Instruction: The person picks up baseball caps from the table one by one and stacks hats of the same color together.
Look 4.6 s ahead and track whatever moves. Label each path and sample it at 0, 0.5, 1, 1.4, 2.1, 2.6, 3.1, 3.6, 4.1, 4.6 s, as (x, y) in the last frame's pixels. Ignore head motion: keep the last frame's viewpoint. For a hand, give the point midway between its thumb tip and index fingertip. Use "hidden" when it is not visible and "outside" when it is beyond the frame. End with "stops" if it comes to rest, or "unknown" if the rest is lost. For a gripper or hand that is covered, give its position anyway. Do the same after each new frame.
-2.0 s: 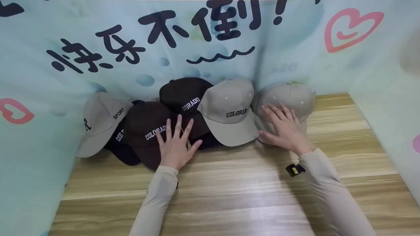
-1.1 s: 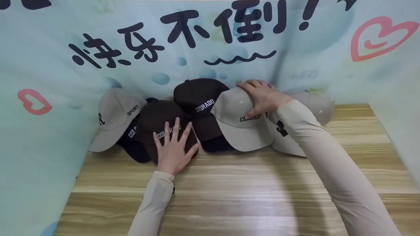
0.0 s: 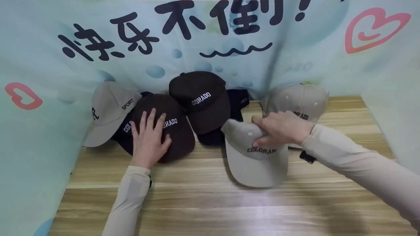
gray COLORADO cap: (256, 152) (247, 174) (242, 171) (244, 170) (244, 170) (244, 170) (244, 170) (244, 170) (247, 169) (259, 163)
gray COLORADO cap: (295, 110) (295, 110) (295, 110) (295, 110) (292, 115) (294, 117) (298, 114) (305, 121) (315, 126) (327, 132)
left hand: (166, 119) (166, 118) (164, 119) (162, 121) (155, 130) (173, 140) (197, 158) (211, 179) (217, 187) (230, 181)
right hand: (257, 133) (241, 151) (235, 143) (260, 117) (300, 92) (299, 92) (305, 92) (312, 100) (325, 105) (342, 111)

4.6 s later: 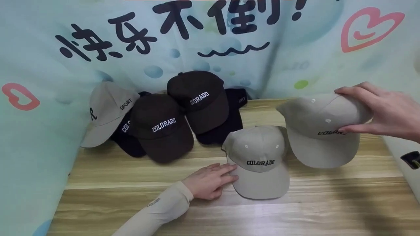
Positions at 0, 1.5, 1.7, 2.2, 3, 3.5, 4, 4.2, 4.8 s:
gray COLORADO cap: (257, 161) (236, 137) (236, 137) (236, 137) (236, 137) (236, 137) (236, 137) (236, 137) hidden
gray COLORADO cap: (324, 130) (266, 171) (267, 169) (266, 167) (270, 165) stops
gray cap with R logo: (106, 113) (106, 113) (106, 113) (106, 113) (106, 113) (106, 113) (116, 107) (114, 111) (103, 112)
left hand: (229, 179) (219, 176) (218, 177) (217, 177) (176, 127) (138, 95) (106, 89) (102, 91) (83, 91)
right hand: (338, 109) (266, 149) (266, 144) (256, 145) (285, 149) (293, 177) (291, 184) (291, 184) (286, 187)

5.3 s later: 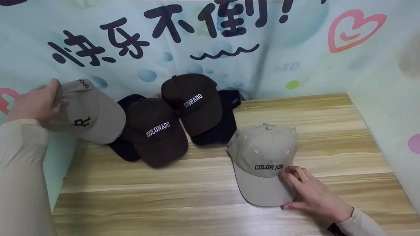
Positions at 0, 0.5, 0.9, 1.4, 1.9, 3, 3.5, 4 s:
gray cap with R logo: (85, 113) (86, 110) (87, 111) (121, 116) (157, 129) (250, 170) (267, 171) (269, 175)
left hand: (62, 94) (70, 84) (84, 73) (119, 74) (153, 93) (246, 151) (289, 141) (287, 136)
right hand: (280, 186) (279, 183) (280, 184) (277, 182) (275, 181) (294, 178) (308, 170) (296, 172)

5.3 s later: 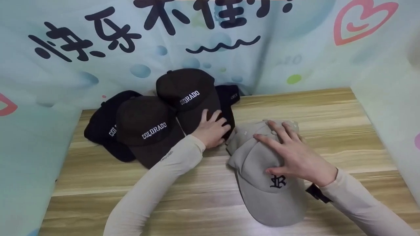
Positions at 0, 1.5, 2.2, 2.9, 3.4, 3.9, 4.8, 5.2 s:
gray COLORADO cap: (255, 133) (274, 122) (287, 110) stops
gray cap with R logo: (271, 178) (290, 162) (291, 154) stops
brown COLORADO cap: (189, 98) (189, 98) (190, 102) (190, 100) (195, 97) (194, 113) (215, 168) (221, 161)
left hand: (225, 130) (193, 107) (173, 76) (174, 70) (189, 66) (190, 81) (222, 139) (227, 123)
right hand: (260, 149) (281, 133) (262, 153) (257, 157) (261, 153) (261, 154) (258, 158) (246, 172)

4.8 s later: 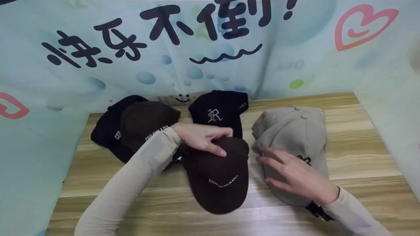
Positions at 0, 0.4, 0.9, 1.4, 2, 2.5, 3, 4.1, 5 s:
brown COLORADO cap: (217, 173) (224, 167) (224, 163) stops
brown COLORADO cap: (148, 128) (148, 128) (148, 128) (148, 128) (148, 128) (150, 139) hidden (158, 153) (217, 167)
left hand: (224, 145) (230, 129) (229, 125) (218, 109) (173, 102) (137, 100) unknown
right hand: (260, 164) (248, 178) (235, 190) (236, 187) (242, 189) (239, 183) (237, 182) (243, 182) (245, 191)

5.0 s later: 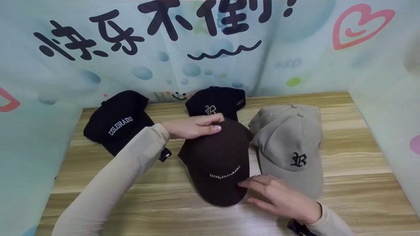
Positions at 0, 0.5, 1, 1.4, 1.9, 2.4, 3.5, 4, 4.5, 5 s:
brown COLORADO cap: (217, 163) (218, 165) (217, 164) (217, 164) (217, 164) (219, 161) (220, 150) (222, 147) stops
navy cap with R logo: (215, 104) (215, 104) (215, 104) (215, 104) (217, 104) (210, 101) (189, 96) (174, 93) (154, 116) (149, 142)
left hand: (219, 125) (217, 122) (217, 118) (208, 96) (210, 85) (202, 80) (186, 77) (163, 75) (142, 90) (139, 115)
right hand: (242, 188) (236, 187) (230, 190) (226, 195) (223, 200) (217, 202) (216, 185) (218, 180) (221, 183) (220, 185)

